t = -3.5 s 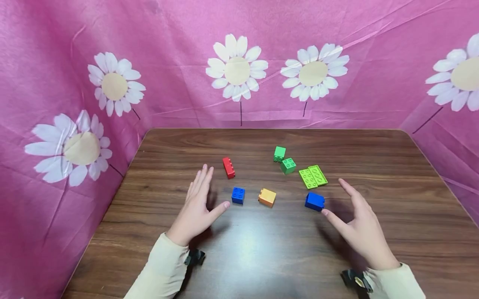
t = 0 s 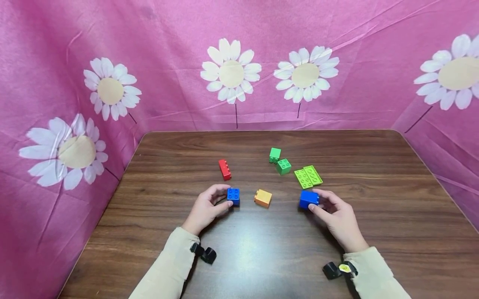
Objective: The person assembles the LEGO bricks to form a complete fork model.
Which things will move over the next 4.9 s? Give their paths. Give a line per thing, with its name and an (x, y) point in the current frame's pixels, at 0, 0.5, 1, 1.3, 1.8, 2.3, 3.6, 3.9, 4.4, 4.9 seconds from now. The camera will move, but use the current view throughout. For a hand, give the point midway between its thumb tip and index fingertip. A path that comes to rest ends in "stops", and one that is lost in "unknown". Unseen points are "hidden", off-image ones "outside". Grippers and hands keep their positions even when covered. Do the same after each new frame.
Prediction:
short blue square brick: (234, 197) (240, 198) (252, 205) (257, 209) (259, 210) (258, 211) (256, 213) stops
tall blue square brick: (309, 199) (303, 200) (298, 201) (293, 200) (284, 201) (275, 203) (267, 209) (266, 210) (264, 211) (261, 211)
left hand: (235, 197) (242, 199) (255, 205) (260, 208) (261, 209) (263, 211) (263, 214) stops
right hand: (318, 200) (312, 200) (306, 200) (302, 198) (292, 199) (281, 201) (268, 208) (267, 210) (262, 213) (260, 213)

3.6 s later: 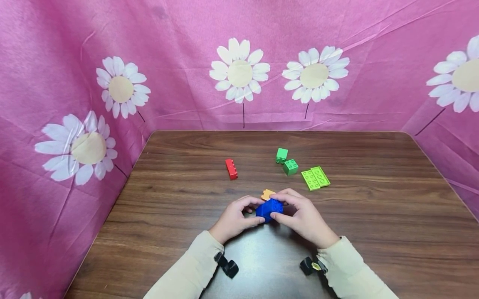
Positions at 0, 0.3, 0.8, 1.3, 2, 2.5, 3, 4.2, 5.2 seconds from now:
short blue square brick: (263, 213) (263, 213) (264, 214) (264, 216) hidden hidden hidden (257, 205) (229, 186)
tall blue square brick: (274, 209) (273, 210) (271, 211) (269, 211) (267, 210) (267, 210) (268, 209) (256, 196) (226, 177)
left hand: (270, 214) (270, 215) (270, 217) (269, 217) (269, 217) (270, 217) (270, 216) (260, 202) (230, 183)
right hand: (276, 208) (274, 210) (269, 213) (267, 213) (265, 213) (265, 213) (266, 212) (283, 196) (301, 185)

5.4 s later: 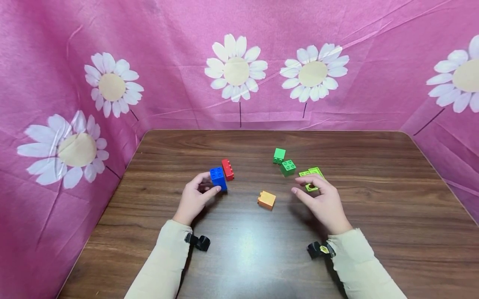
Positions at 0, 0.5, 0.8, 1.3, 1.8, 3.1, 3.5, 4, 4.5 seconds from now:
short blue square brick: (221, 185) (205, 182) (199, 180) (187, 179) (182, 178) stops
tall blue square brick: (217, 176) (201, 172) (194, 171) (182, 169) stops
left hand: (221, 183) (204, 178) (197, 177) (185, 176) (180, 175) (182, 178) (182, 178) (175, 176) (175, 163)
right hand: (301, 186) (310, 182) (316, 180) (322, 178) (326, 179) (332, 179) (335, 179) (337, 180) (338, 181)

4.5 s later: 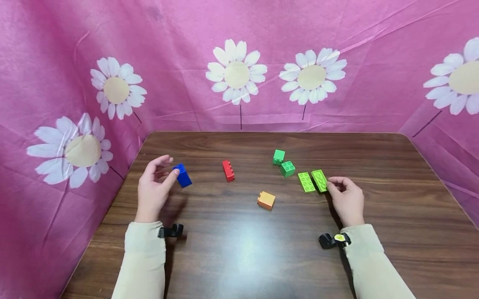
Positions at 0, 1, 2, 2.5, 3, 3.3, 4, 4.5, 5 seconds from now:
left hand: (176, 164) (260, 184) (308, 200) (319, 201) (318, 193) (316, 189) (317, 178) (314, 181) (313, 183)

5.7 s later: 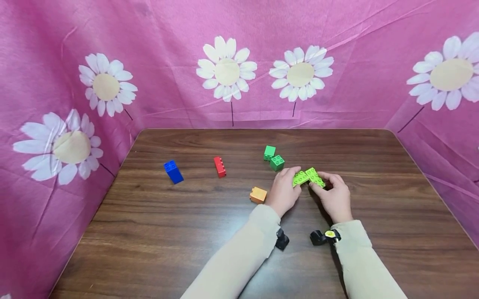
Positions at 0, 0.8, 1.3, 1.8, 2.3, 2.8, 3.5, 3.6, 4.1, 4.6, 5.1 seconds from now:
lime green flat plate: (315, 178) (310, 185) (302, 195) (294, 208) (284, 217) (276, 220) (271, 220) stops
lime green flat plate: (299, 179) (286, 188) (270, 196) (257, 207) (246, 212) (244, 219) stops
left hand: (306, 177) (295, 187) (279, 197) (265, 210) (255, 213) (254, 221) stops
right hand: (321, 179) (317, 187) (308, 198) (300, 211) (290, 221) (281, 224) (275, 223) (274, 223) (273, 224) (277, 214) (283, 202)

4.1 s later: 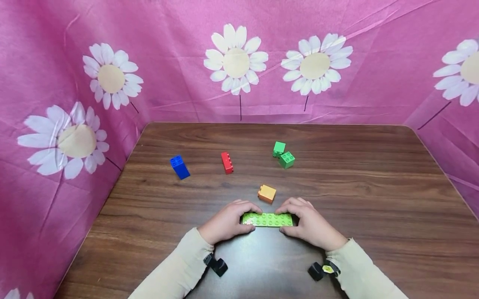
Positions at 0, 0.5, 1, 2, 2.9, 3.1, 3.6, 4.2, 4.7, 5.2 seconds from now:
orange square brick: (266, 194) (266, 194) (266, 194) (266, 194) (266, 194) (266, 194) (267, 193) (268, 197) (267, 211) (267, 215)
right hand: (283, 224) (287, 215) (293, 202) (299, 173) (283, 182) (274, 192) (271, 196) (277, 202) (276, 216) (276, 219)

